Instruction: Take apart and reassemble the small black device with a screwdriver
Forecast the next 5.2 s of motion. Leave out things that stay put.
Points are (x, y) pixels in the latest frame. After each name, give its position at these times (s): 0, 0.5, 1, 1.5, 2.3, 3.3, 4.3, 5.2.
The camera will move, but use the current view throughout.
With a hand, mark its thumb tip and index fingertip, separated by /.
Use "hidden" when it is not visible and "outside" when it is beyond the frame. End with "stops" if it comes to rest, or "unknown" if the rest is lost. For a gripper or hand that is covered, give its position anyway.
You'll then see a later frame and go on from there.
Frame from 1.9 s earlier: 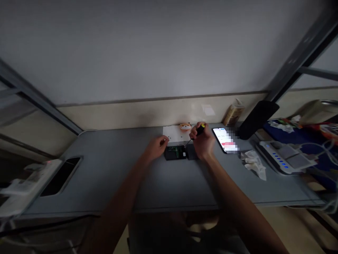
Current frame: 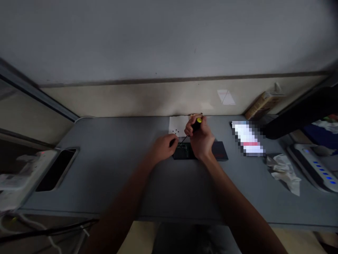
black screwdriver with yellow cap: (195, 126) (190, 129) (192, 129) (190, 129) (192, 130) stops
right hand: (205, 111)/(193, 125) (201, 114)/(188, 127) (201, 114)/(189, 127) (199, 115)/(188, 127) (203, 114)/(191, 128) (200, 117)/(188, 130) (199, 116)/(188, 131) (201, 116)/(191, 130)

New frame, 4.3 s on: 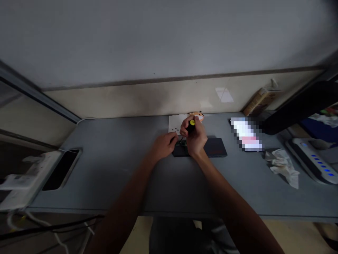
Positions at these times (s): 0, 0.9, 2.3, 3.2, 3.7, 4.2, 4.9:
black screwdriver with yellow cap: (190, 128) (191, 128) (192, 128) (201, 123) (228, 119) (242, 120) (214, 152)
green circuit board: (183, 147) (183, 147) (183, 147) (183, 147) (183, 147) (188, 147) (194, 169)
left hand: (176, 138)/(177, 143) (176, 138)/(177, 143) (177, 137)/(177, 142) (178, 140)/(180, 141) (188, 128)/(189, 130) (190, 154)/(191, 139) (195, 176)/(199, 160)
right hand: (197, 112)/(188, 127) (200, 113)/(191, 126) (200, 112)/(190, 126) (213, 107)/(201, 122) (244, 105)/(228, 117) (269, 101)/(241, 116) (209, 154)/(203, 150)

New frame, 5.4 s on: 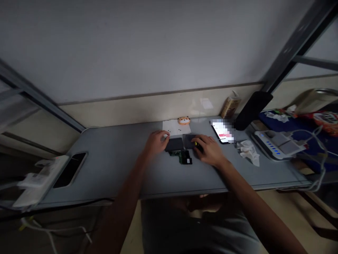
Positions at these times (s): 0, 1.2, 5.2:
left hand: (168, 138)/(170, 137) (158, 135)/(161, 134) unknown

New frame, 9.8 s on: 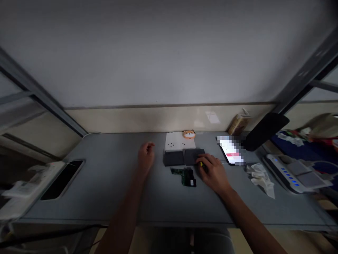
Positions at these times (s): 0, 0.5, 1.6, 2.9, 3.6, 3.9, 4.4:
left hand: (150, 148)/(154, 146) (151, 151)/(152, 151) (153, 150)/(153, 153) (156, 153)/(156, 154) stops

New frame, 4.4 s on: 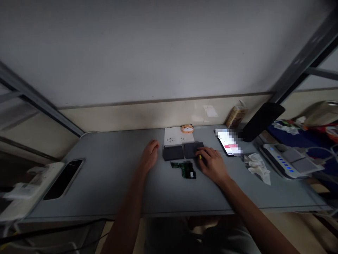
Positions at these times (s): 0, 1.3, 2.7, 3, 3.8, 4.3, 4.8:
black screwdriver with yellow cap: (202, 158) (203, 157) (194, 172) (187, 150) (187, 150) (190, 148) (215, 138)
green circuit board: (186, 169) (186, 169) (182, 167) (175, 150) (177, 152) (179, 152) (179, 154)
left hand: (155, 149)/(157, 150) (156, 148)/(156, 150) (163, 147)/(163, 149) (161, 150)/(164, 150) (163, 151)/(166, 150) (180, 155)/(182, 143) (181, 160)/(183, 144)
right hand: (200, 157)/(195, 156) (201, 156)/(195, 156) (186, 174)/(185, 167) (181, 156)/(179, 151) (181, 161)/(177, 146) (184, 159)/(181, 144) (202, 131)/(198, 130)

